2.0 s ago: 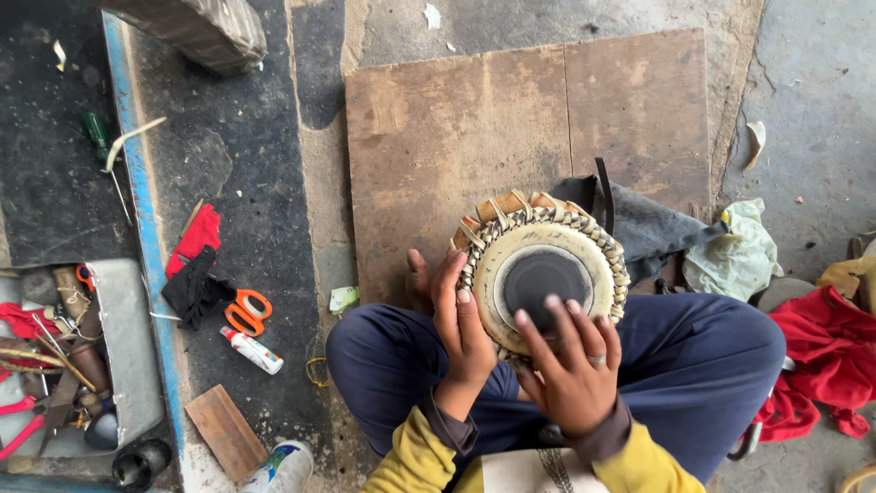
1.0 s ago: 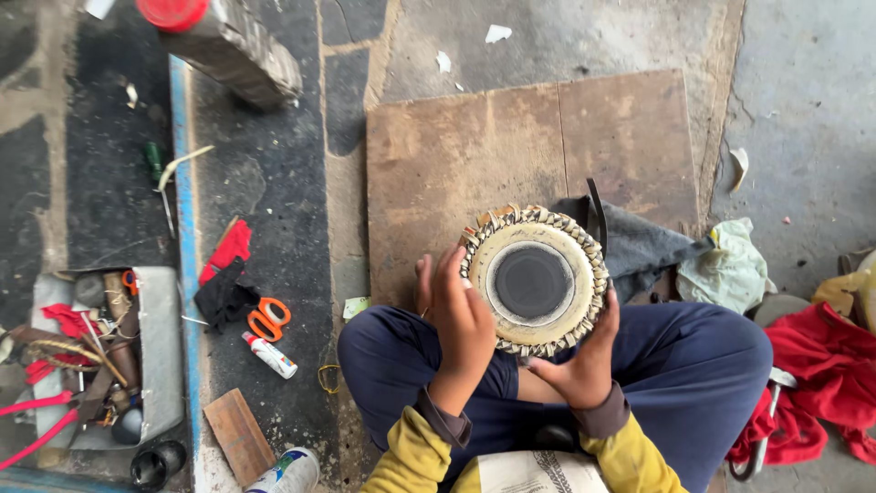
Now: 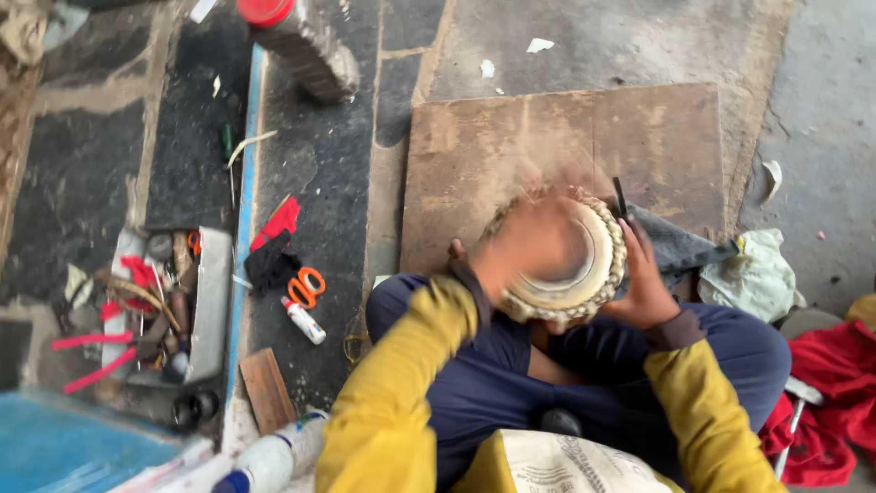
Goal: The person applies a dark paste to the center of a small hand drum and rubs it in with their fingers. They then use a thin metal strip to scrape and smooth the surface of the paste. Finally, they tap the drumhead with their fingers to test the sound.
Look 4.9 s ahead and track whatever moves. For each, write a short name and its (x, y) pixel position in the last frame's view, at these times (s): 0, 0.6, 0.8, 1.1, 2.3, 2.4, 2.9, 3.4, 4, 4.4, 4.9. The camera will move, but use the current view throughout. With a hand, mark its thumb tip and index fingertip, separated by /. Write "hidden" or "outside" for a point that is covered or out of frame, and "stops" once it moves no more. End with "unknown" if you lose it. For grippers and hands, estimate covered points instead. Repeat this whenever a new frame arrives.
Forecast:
small tabla hand drum: (557, 256) (546, 262) (558, 267) (551, 260) (543, 265) (554, 274) (551, 273) (555, 301) stops
left hand: (582, 240)/(575, 211) (625, 317)/(668, 284) (599, 211)/(623, 159) (612, 292)/(648, 253) (615, 294)/(634, 265) (605, 255)/(637, 215) (559, 203)/(565, 149) (523, 293)/(511, 244) (574, 324)/(549, 263) (555, 296)/(552, 270) (623, 333)/(587, 257)
right hand: (582, 299)/(617, 223) (558, 332)/(604, 279) (562, 330)/(624, 284) (559, 323)/(615, 288) (562, 324)/(619, 267) (563, 328)/(624, 270) (563, 339)/(629, 277) (561, 341)/(620, 288) (559, 346)/(623, 299) stops

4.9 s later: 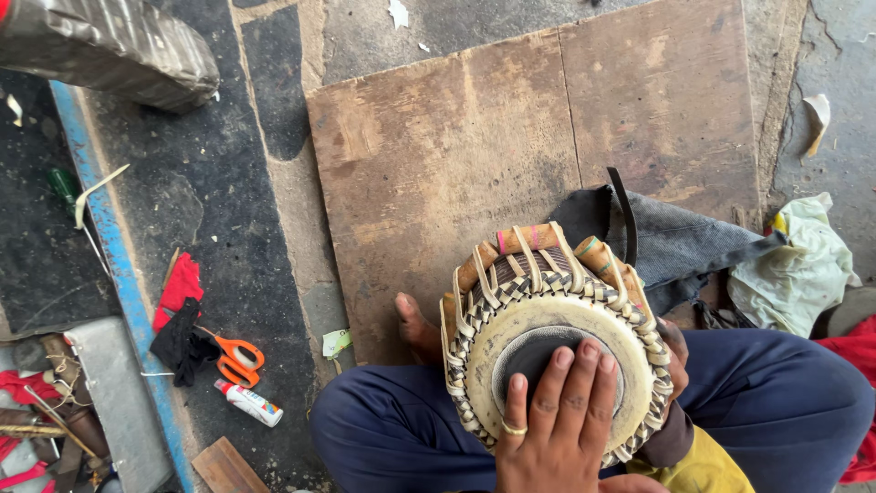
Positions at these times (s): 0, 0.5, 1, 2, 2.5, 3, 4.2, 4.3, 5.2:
small tabla hand drum: (556, 353) (558, 352) (558, 350) (553, 339) (540, 336) (554, 357) (567, 342) (568, 344) (559, 345)
smooth black polishing stone: outside outside outside outside outside (556, 480) (741, 490) (760, 491) hidden
left hand: (666, 485)/(599, 359) (577, 441)/(542, 374) (671, 481)/(591, 345) outside/(552, 439) (596, 491)/(557, 429) (644, 332)/(653, 248) (616, 330)/(609, 261) (559, 230)/(558, 167) (479, 299)/(533, 249)
right hand: (562, 413)/(639, 367) (587, 401)/(667, 349) (594, 397)/(669, 349) (577, 388)/(658, 336) (571, 383)/(649, 332) outside/(546, 443) (690, 465)/(701, 453) (735, 468)/(754, 461) (521, 388)/(497, 357)

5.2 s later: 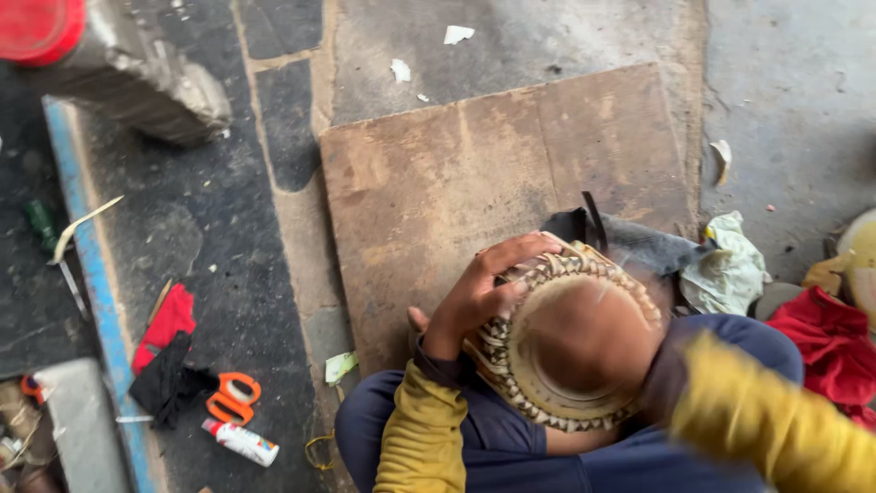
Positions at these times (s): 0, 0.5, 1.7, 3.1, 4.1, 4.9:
small tabla hand drum: (572, 337) (577, 319) (577, 328) (583, 321) (578, 323) (568, 318)
smooth black polishing stone: hidden hidden (632, 277) hidden (594, 277) (573, 345)
left hand: (519, 290)/(552, 246) (523, 287)/(557, 243) (528, 283)/(561, 238) (529, 271)/(561, 229) (532, 272)/(561, 234) (523, 282)/(543, 235)
right hand: (558, 372)/(539, 342) (561, 382)/(547, 349) (557, 403)/(553, 364) (546, 471)/(549, 429) (559, 393)/(560, 347) (564, 360)/(571, 320)

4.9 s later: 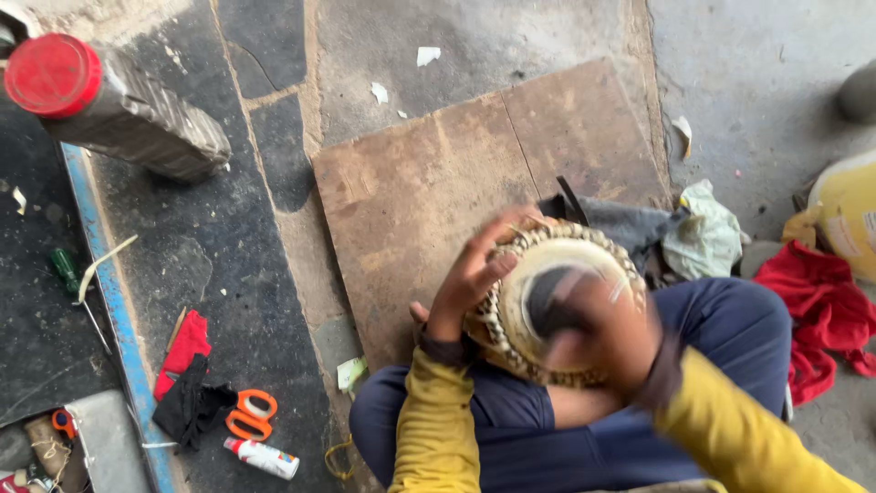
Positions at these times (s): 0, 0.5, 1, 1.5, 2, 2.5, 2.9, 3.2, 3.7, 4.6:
small tabla hand drum: (558, 299) (567, 294) (566, 305) (564, 298) (568, 291) (563, 300) (563, 300) (562, 293) (552, 293) (567, 323)
smooth black polishing stone: (564, 318) (607, 239) (611, 268) hidden hidden hidden (589, 243) (596, 234) (595, 241) (594, 255)
left hand: (509, 263)/(523, 220) (515, 270)/(540, 231) (515, 267)/(541, 231) (513, 265)/(539, 224) (510, 265)/(540, 222) (507, 266)/(536, 227) (511, 263)/(539, 226) (507, 262)/(535, 222) (497, 256)/(525, 220) (519, 304)/(530, 246)
right hand: (558, 335)/(558, 291) (553, 313)/(554, 260) (581, 285)/(580, 248) (574, 299)/(573, 282) (543, 331)/(541, 314) (554, 320)/(552, 303) (548, 323)/(545, 306) (554, 323)/(552, 306) (551, 334)/(550, 316) (545, 309)/(537, 267)

